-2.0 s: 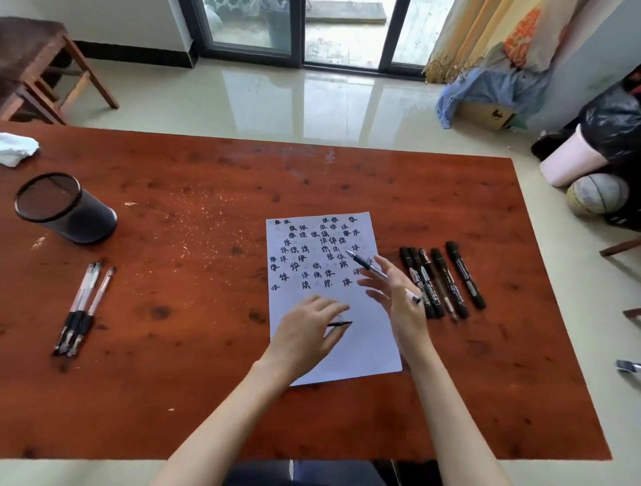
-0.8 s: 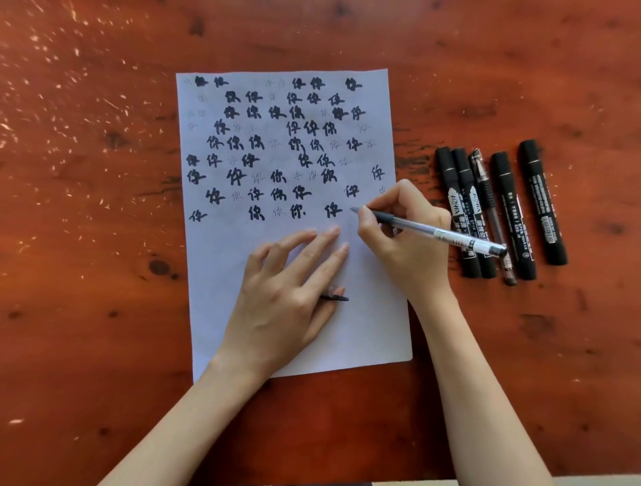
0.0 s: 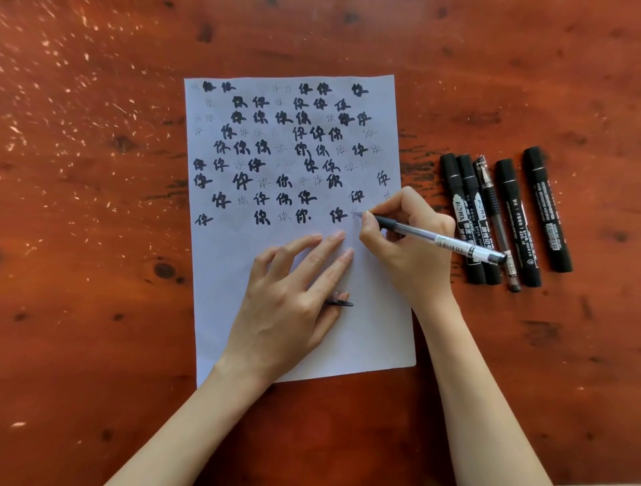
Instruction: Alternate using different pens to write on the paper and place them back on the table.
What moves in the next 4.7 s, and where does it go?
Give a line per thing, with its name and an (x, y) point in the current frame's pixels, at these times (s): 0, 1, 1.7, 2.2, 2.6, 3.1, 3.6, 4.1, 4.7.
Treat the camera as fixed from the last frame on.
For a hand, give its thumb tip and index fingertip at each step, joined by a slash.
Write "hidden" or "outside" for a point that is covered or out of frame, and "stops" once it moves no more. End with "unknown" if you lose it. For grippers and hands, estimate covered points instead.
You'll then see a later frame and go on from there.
clear gel pen with black grip: (437, 240) (449, 239) (463, 216) (469, 401) outside (356, 458) hidden hidden (258, 345)
pen cap: (340, 303) (340, 303) (342, 292) (126, 372) outside outside hidden hidden (57, 317)
left hand: (334, 285)/(341, 244) (337, 282)/(341, 246) (360, 288)/(351, 247) (140, 407)/(170, 368) outside unknown
right hand: (365, 207)/(371, 217) (378, 210)/(383, 221) (393, 187)/(403, 203) (378, 382)/(349, 335) unknown

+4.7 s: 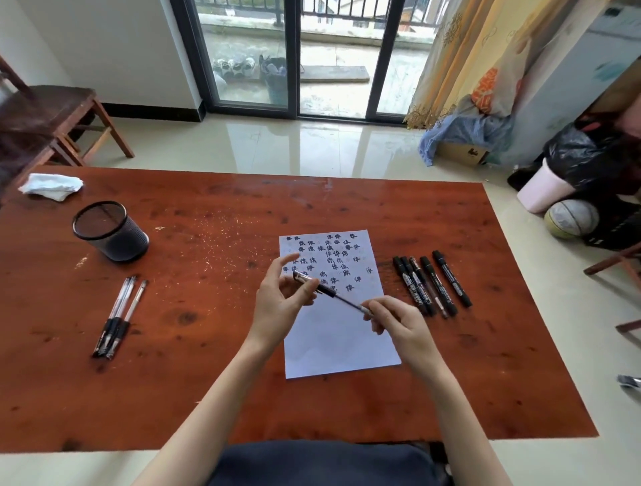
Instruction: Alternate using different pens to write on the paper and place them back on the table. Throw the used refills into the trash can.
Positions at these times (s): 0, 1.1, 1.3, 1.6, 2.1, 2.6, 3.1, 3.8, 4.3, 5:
clear gel pen with black grip: (335, 296) (457, 277) stops
bunch of three gel pens: (120, 317) (120, 317) (120, 317) (120, 317) (120, 317) (103, 314) (198, 335) outside outside hidden
left hand: (317, 280)/(305, 256) (313, 311)/(317, 305) (311, 313)/(321, 309) (268, 322)/(278, 315) (60, 358)/(54, 330) (43, 377)/(54, 368) (113, 350)/(133, 331) outside outside outside
right hand: (368, 302)/(357, 310) (473, 292)/(470, 290) (481, 297)/(477, 292) (394, 316)/(385, 308) (149, 315)/(168, 298) (90, 328)/(90, 322) (172, 334)/(174, 343) outside outside outside

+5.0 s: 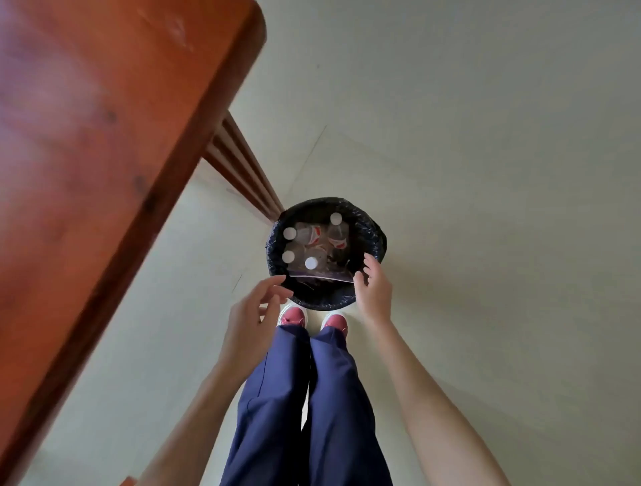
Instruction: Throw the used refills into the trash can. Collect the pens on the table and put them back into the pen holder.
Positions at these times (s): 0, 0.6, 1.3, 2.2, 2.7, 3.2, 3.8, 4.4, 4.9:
left hand: (270, 297)/(288, 279) outside unknown
right hand: (359, 273)/(364, 256) outside/(400, 417) outside outside outside outside unknown

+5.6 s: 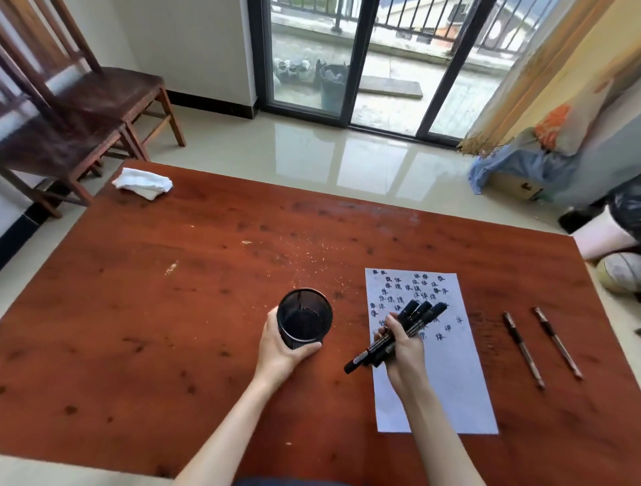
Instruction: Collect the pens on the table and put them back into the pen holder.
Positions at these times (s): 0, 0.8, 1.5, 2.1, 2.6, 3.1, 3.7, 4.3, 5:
clear gel pen with black grip: (557, 342) (557, 342) (557, 342) (557, 342) (557, 342) (533, 332) (472, 332) (381, 362) (376, 351)
bunch of black markers: (398, 335) (381, 340) (358, 357) (370, 359) stops
clear gel pen with black grip: (524, 350) (524, 350) (524, 350) (524, 350) (524, 350) (526, 332) (469, 330) (378, 354) (373, 339)
black mesh pen holder: (303, 320) (347, 369) (355, 377) (364, 377) (364, 377) (364, 377) (362, 379) (353, 374) (349, 355)
left hand: (324, 348)/(292, 308) (379, 404)/(339, 352) (370, 409)/(331, 337) (400, 354)/(386, 301) (385, 339)/(387, 320) (386, 342)/(384, 331) (379, 399)/(351, 328) (374, 412)/(350, 337) (367, 392)/(341, 326)
right hand: (385, 317)/(388, 316) (351, 338)/(352, 332) (345, 366)/(343, 324) (439, 367)/(443, 339) (515, 342)/(539, 327) (525, 345)/(543, 339) (473, 312)/(468, 317) (372, 358)/(372, 344) (364, 376)/(362, 349)

